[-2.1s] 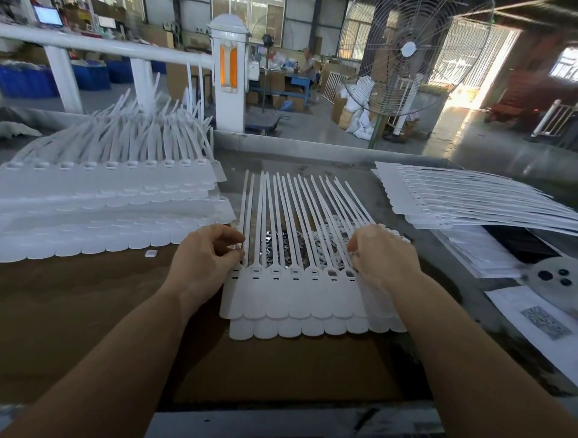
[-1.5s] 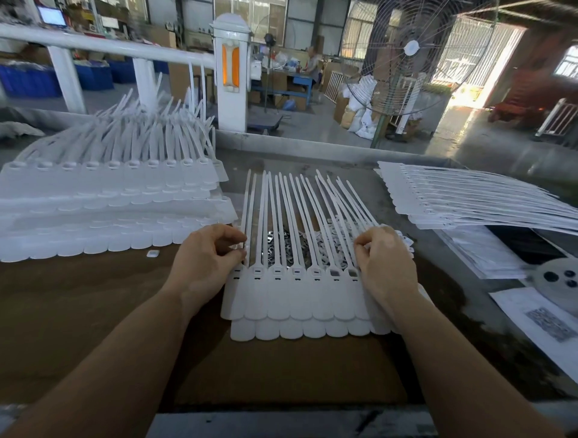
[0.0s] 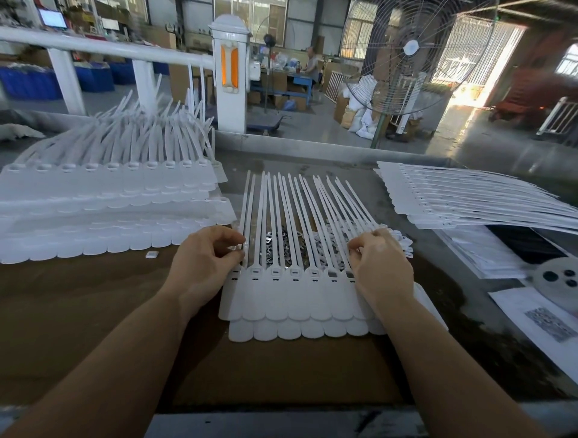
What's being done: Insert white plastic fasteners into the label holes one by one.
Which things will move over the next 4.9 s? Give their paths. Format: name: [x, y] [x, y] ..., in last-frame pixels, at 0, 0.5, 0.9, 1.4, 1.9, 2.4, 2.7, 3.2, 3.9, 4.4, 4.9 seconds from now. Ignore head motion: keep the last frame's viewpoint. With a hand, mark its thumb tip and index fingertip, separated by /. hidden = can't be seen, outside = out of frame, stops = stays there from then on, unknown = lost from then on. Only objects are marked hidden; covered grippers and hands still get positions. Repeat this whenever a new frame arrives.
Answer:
small white plastic fastener: hidden hidden hidden hidden [362, 231] [347, 247] [338, 250] [338, 250] [331, 272] stops
right hand: [354, 243]/[351, 238] [356, 246]/[346, 238] [356, 252]/[343, 238] [359, 241]/[356, 237] [364, 226]/[366, 230] [344, 248]/[342, 229] [340, 252]/[335, 244] [339, 252]/[335, 247] [327, 266]/[330, 269] [324, 271]/[328, 270] [336, 252]/[331, 250]

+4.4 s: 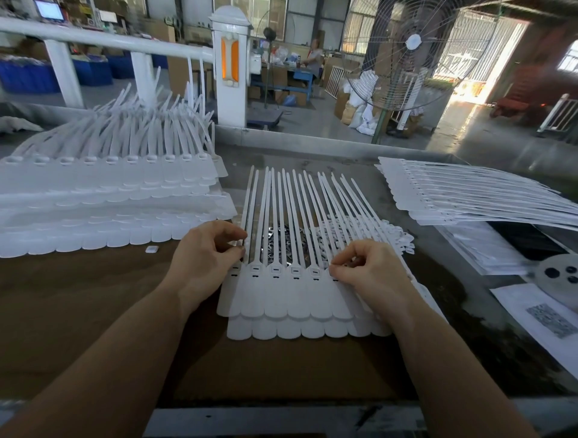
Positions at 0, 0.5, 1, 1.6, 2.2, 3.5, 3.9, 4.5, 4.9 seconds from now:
small white plastic fastener: hidden hidden hidden hidden hidden [370, 227] [349, 228] [343, 243] [341, 249]
right hand: [326, 266]/[330, 265] [338, 247]/[333, 245] [351, 239]/[336, 228] [339, 231]/[328, 219] [375, 225]/[362, 218] [371, 223]/[369, 222] [351, 228]/[345, 228] [349, 242]/[337, 235] [340, 249]/[337, 247]

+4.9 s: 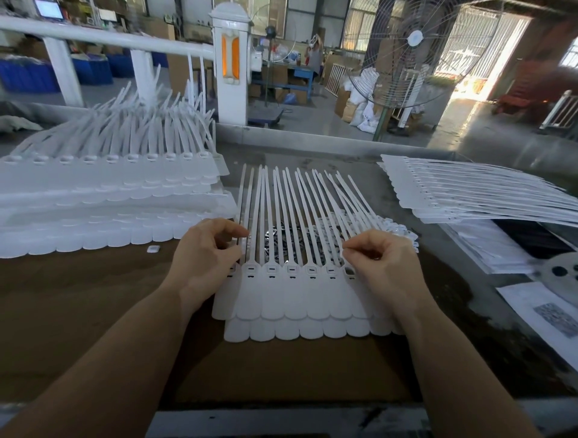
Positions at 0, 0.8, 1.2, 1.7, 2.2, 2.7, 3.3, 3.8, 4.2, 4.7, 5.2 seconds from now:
small white plastic fastener: [344, 248] [348, 265] stops
small white plastic fastener: hidden hidden hidden hidden hidden hidden hidden [348, 230] [366, 251] [369, 260] [367, 266]
right hand: [344, 248]/[340, 246] [348, 262]/[346, 266] [343, 267]/[345, 267] [347, 257]/[344, 252] [341, 255]/[340, 246] [348, 231]/[338, 223] [347, 230]/[335, 223] [349, 226]/[347, 231] [366, 251]/[362, 253] [373, 260]/[373, 264] [374, 266]/[372, 269]

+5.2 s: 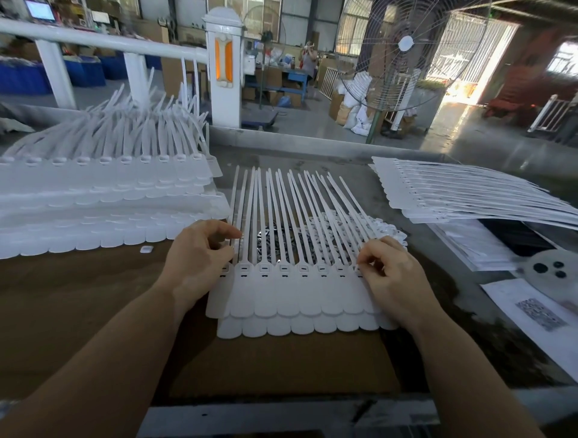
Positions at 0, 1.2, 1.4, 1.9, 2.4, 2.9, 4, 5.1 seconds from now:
right hand: [363, 264]/[361, 268] [371, 268]/[357, 267] [368, 266]/[356, 264] [358, 241]/[352, 234] [350, 234]/[338, 227] [347, 233]/[338, 225] [348, 234]/[341, 230] [370, 236]/[376, 244]

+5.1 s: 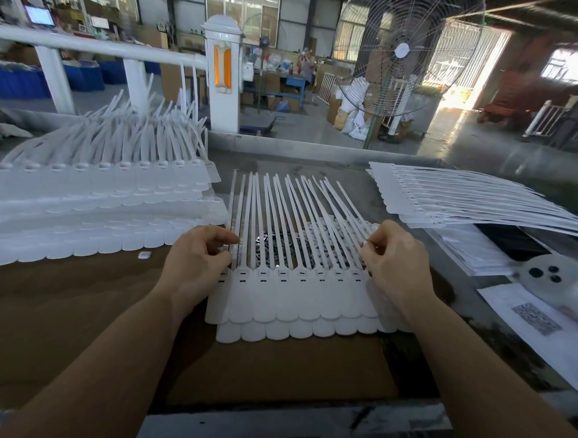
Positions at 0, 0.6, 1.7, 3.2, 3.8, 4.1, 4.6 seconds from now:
small white plastic fastener: [366, 244] [366, 255] [373, 270] stops
right hand: [368, 241]/[373, 249] [364, 256]/[359, 246] [372, 263]/[369, 264] [365, 269]/[365, 264] [371, 273]/[366, 260] [368, 271]/[366, 261] [376, 274]/[367, 259]

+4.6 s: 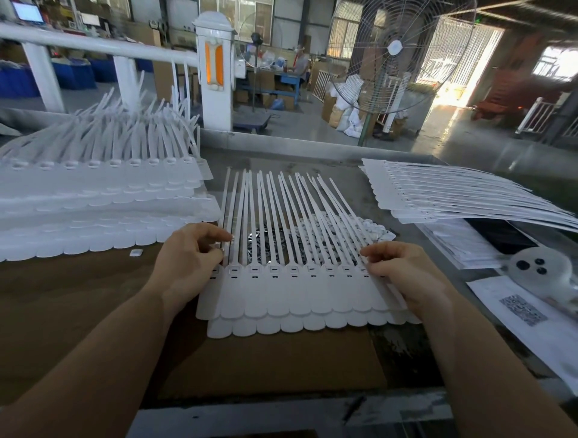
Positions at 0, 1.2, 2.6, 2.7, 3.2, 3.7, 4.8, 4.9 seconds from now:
small white plastic fastener: hidden hidden hidden hidden [320, 228] [361, 236] [377, 259] [377, 259]
right hand: [368, 269]/[358, 254] [363, 252]/[349, 243] [306, 230]/[302, 227] [306, 231]/[301, 229] [321, 227]/[319, 226] [370, 238]/[356, 234] [382, 255]/[373, 254] [382, 254]/[374, 253]

